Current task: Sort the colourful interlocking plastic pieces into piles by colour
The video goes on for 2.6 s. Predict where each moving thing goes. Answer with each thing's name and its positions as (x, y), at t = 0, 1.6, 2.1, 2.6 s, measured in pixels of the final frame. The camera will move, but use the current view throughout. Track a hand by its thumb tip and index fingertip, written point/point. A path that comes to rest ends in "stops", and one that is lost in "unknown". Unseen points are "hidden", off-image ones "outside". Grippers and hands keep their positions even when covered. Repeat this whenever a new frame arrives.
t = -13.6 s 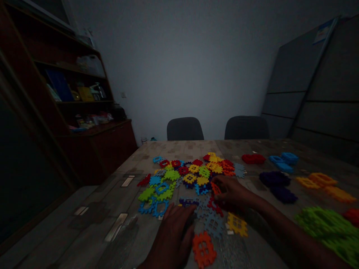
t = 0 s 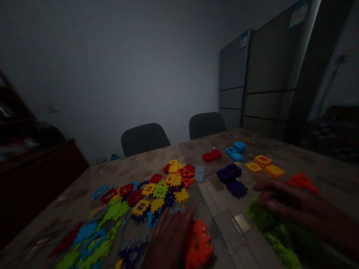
stack of orange plastic pieces: (197, 244) hidden outside outside
right hand: (265, 199)/(256, 198) outside/(220, 260) outside (235, 268)/outside

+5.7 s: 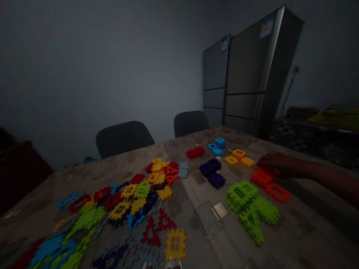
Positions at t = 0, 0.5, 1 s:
right hand: (277, 170)/(257, 166) (277, 168)/(256, 163) (228, 231)/(207, 223)

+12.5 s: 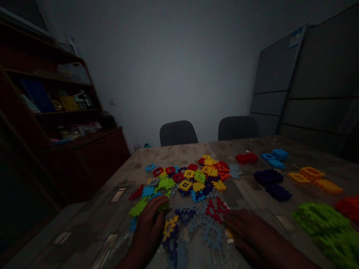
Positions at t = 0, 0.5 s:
left hand: (161, 208)/(168, 202) (171, 220)/(179, 220)
right hand: (242, 244)/(219, 223) (228, 250)/(216, 247)

